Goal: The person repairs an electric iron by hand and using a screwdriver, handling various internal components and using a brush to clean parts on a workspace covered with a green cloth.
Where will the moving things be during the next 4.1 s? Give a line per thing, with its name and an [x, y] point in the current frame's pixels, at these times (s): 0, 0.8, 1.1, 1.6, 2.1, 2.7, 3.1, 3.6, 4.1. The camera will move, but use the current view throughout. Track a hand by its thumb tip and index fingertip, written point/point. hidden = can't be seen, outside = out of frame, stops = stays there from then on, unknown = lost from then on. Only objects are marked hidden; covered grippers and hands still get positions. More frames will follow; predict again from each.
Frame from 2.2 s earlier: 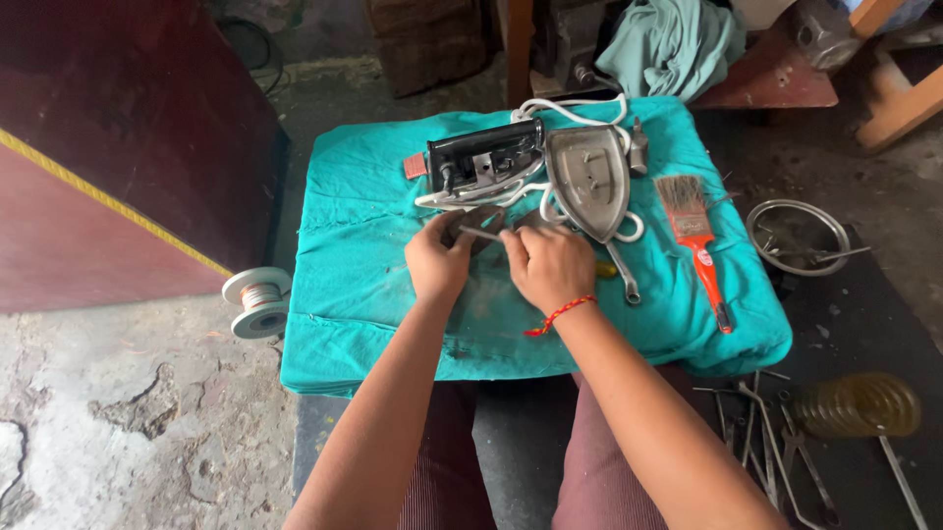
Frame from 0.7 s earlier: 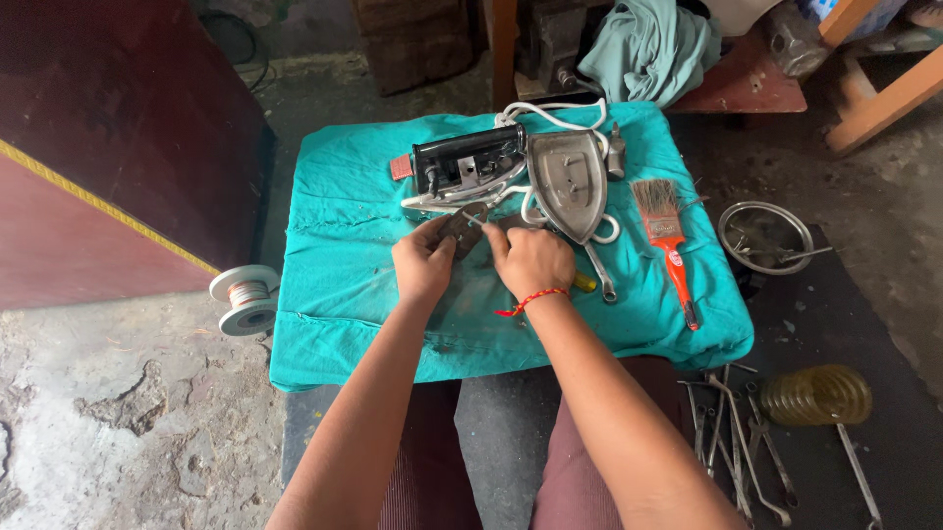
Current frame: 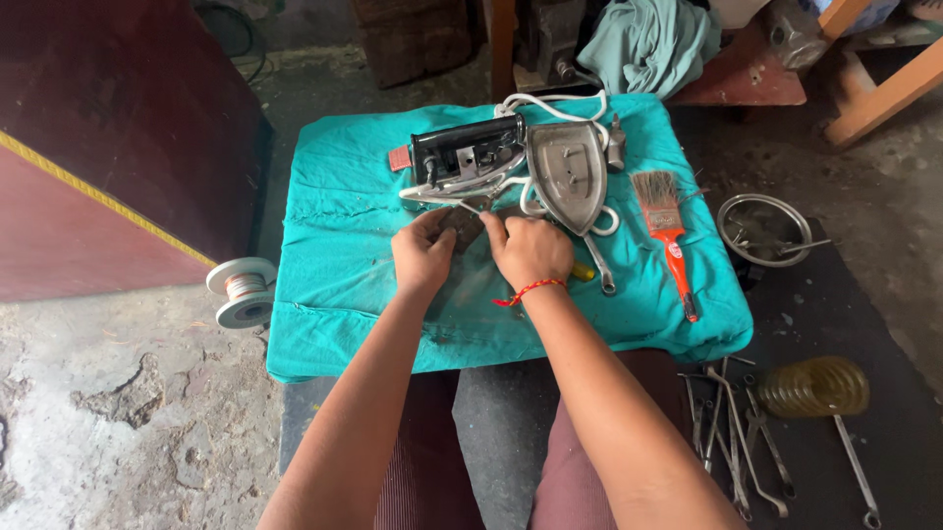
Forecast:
yellow-handled screwdriver: [579, 269] [577, 258] [566, 256] [573, 267] [575, 268] [574, 263] [574, 258] stops
right hand: [486, 213]/[511, 240] [475, 227]/[505, 241] [476, 231]/[466, 221] [494, 219]/[485, 213] [494, 222]/[488, 212] [496, 219]/[490, 209] [488, 226]/[478, 212] [489, 219]/[479, 207] [484, 234]/[473, 219]

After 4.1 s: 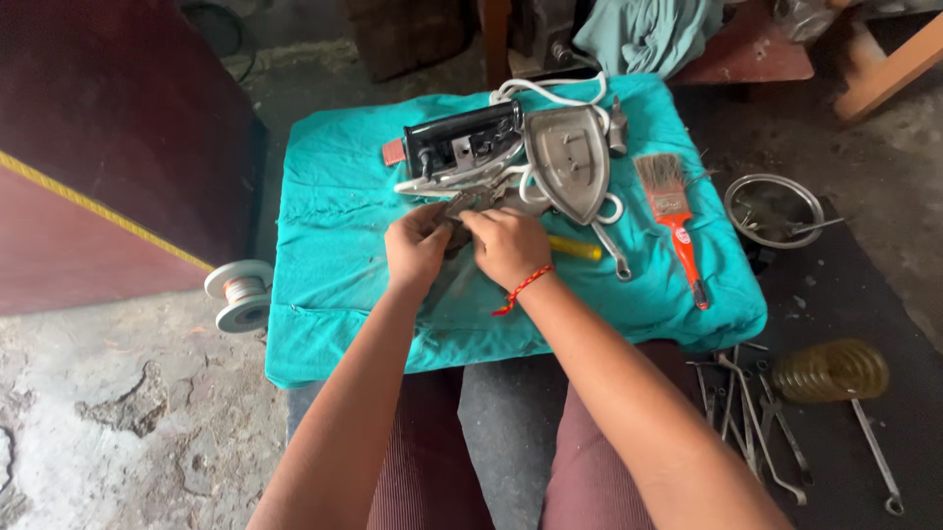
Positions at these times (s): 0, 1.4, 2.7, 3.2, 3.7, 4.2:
right hand: [477, 230]/[465, 216] [477, 235]/[463, 219] [482, 217]/[476, 211] [489, 212]/[481, 206] [482, 214]/[471, 208] [487, 228]/[473, 211]

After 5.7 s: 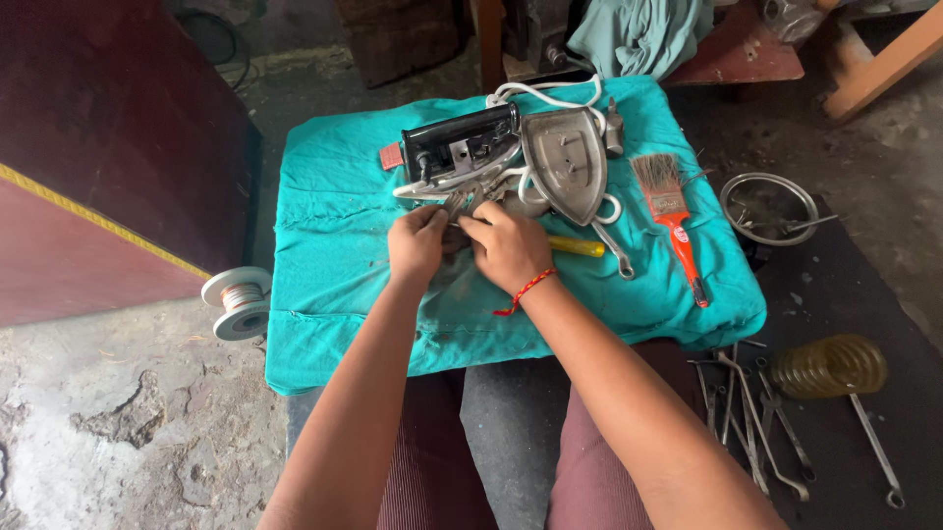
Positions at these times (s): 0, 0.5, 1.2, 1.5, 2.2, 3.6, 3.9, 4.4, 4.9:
right hand: [477, 235]/[460, 222] [482, 222]/[469, 211] [484, 213]/[474, 202] [480, 228]/[468, 219] [484, 230]/[468, 222] [483, 220]/[476, 212] [490, 211]/[481, 202] [481, 220]/[470, 214] [482, 234]/[467, 226]

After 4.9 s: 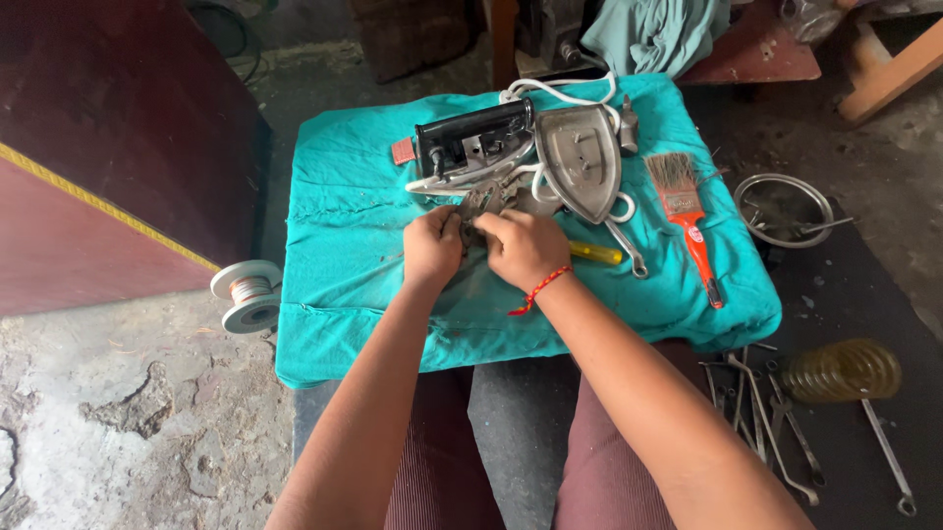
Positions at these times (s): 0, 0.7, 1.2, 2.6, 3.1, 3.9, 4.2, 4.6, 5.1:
right hand: [494, 233]/[479, 224] [494, 229]/[479, 219] [493, 215]/[483, 210] [497, 231]/[480, 220] [502, 211]/[493, 199] [505, 212]/[496, 203] [499, 213]/[494, 205] [493, 220]/[482, 214] [513, 198]/[509, 193]

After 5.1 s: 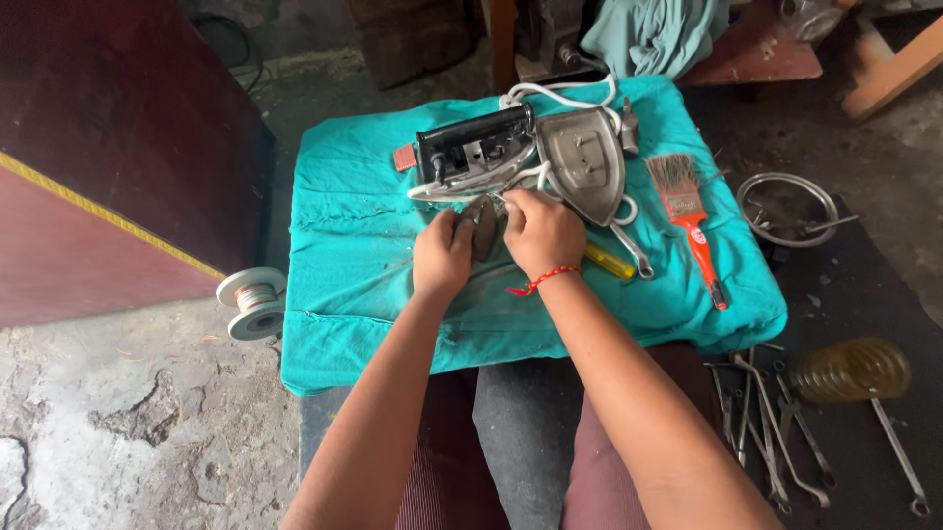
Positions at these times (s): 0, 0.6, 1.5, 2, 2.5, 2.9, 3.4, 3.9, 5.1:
left hand: [467, 221]/[460, 229] [468, 218]/[460, 229] [470, 220]/[462, 232] [475, 231]/[461, 232] [473, 228]/[460, 229] [485, 231]/[459, 231] [482, 232]/[460, 228] [480, 230]/[460, 227] [489, 232]/[453, 220]
right hand: [513, 203]/[509, 197] [500, 221]/[489, 213] [494, 226]/[487, 220] [500, 218]/[493, 208] [491, 233]/[483, 229] [498, 221]/[492, 215] [507, 219]/[501, 210] [498, 223]/[489, 216] [503, 208]/[496, 202]

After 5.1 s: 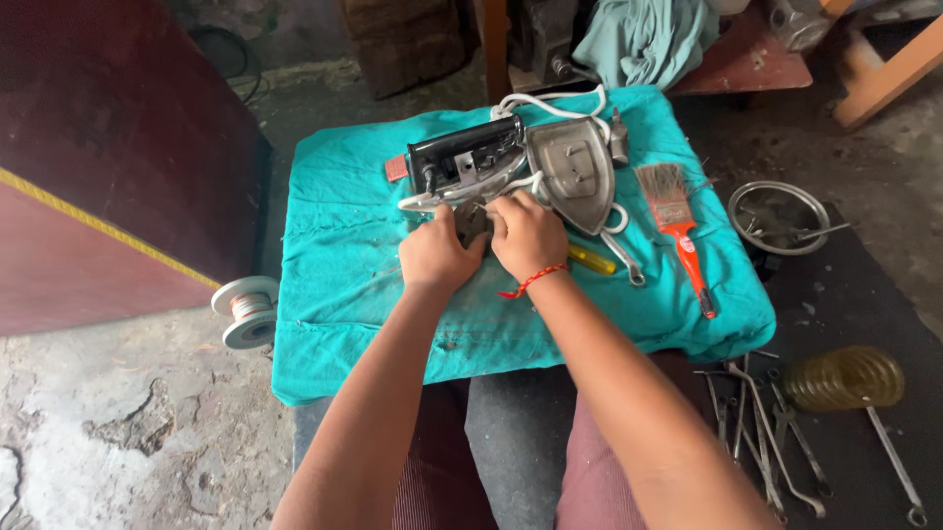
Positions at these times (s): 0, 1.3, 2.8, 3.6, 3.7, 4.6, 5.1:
right hand: [496, 214]/[490, 209] [494, 220]/[492, 219] [495, 218]/[492, 217] [496, 216]/[491, 213] [494, 219]/[488, 217] [495, 215]/[491, 211] [481, 232]/[473, 229]

